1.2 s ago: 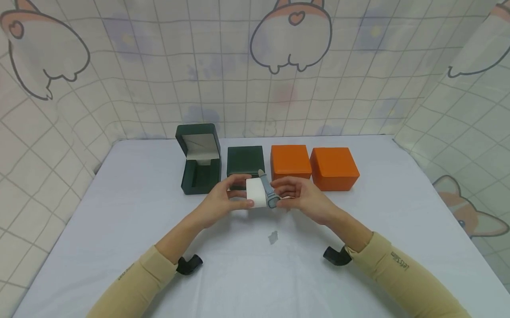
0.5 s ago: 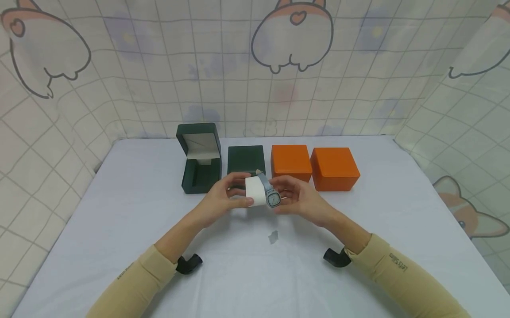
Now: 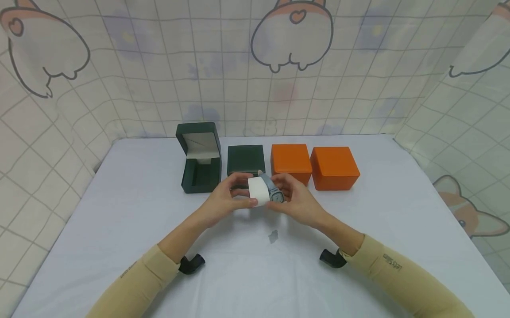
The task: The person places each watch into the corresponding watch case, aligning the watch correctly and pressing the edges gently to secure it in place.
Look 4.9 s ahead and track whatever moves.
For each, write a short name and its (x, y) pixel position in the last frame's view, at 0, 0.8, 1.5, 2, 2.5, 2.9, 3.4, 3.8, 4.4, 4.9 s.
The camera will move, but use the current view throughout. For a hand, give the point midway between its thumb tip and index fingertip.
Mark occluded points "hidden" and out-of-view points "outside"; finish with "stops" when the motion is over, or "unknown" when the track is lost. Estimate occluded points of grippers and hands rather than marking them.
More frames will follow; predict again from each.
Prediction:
gray-blue wristwatch: (275, 193) (279, 192) (273, 187) (270, 187) (270, 187) (269, 187) (267, 186) (266, 189) (268, 193) (269, 194)
white watch cushion: (259, 191) (262, 187) (257, 183) (255, 184) (256, 185) (256, 184) (255, 182) (256, 181) (259, 186) (260, 185)

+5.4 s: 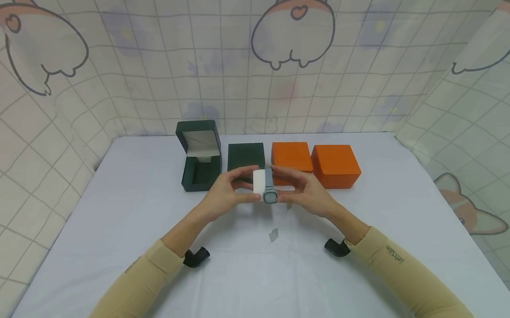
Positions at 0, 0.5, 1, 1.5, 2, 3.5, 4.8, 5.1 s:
right hand: (272, 183) (272, 183) (272, 183) (271, 184) (271, 185) (267, 192) (264, 187) (265, 186)

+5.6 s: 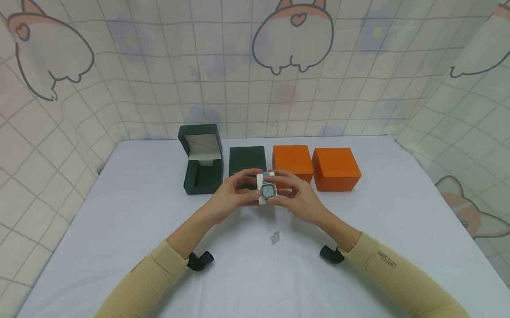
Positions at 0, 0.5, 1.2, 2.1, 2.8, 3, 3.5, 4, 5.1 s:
gray-blue wristwatch: (269, 190) (269, 188) (268, 187) (262, 187) (249, 185) (243, 184) (229, 183) (214, 181) (201, 170)
white watch cushion: (265, 188) (265, 188) (264, 188) (261, 188) (249, 186) (244, 185) (231, 184) (215, 181) (201, 172)
left hand: (260, 182) (261, 183) (262, 187) (258, 188) (247, 185) (241, 183) (228, 184) (215, 181) (200, 170)

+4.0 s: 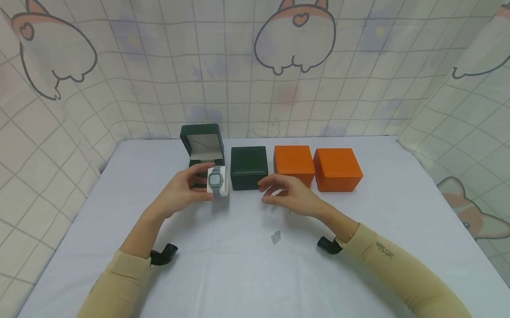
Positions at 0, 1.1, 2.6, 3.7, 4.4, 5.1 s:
gray-blue wristwatch: (215, 180) (202, 170) stops
white watch cushion: (217, 181) (203, 171) stops
left hand: (216, 181) (202, 169) (203, 170) (181, 137) (191, 121) (196, 127)
right hand: (260, 192) (259, 193) (253, 192) (235, 147) (221, 126) (212, 125)

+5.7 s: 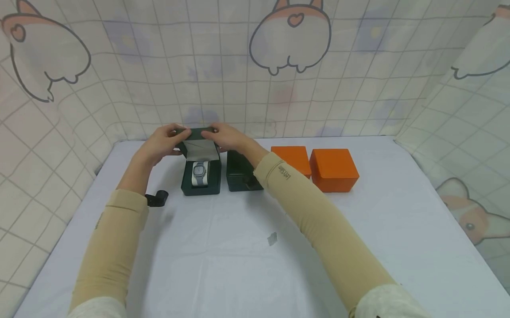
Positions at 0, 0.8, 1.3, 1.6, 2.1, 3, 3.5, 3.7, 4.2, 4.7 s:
left hand: (193, 133) (194, 141) (195, 146) (195, 148) (194, 149) (194, 155) (194, 157) (194, 159) (195, 163) (196, 167)
right hand: (205, 133) (203, 141) (203, 145) (203, 147) (203, 149) (203, 154) (202, 158) (202, 159) (203, 162) (204, 166)

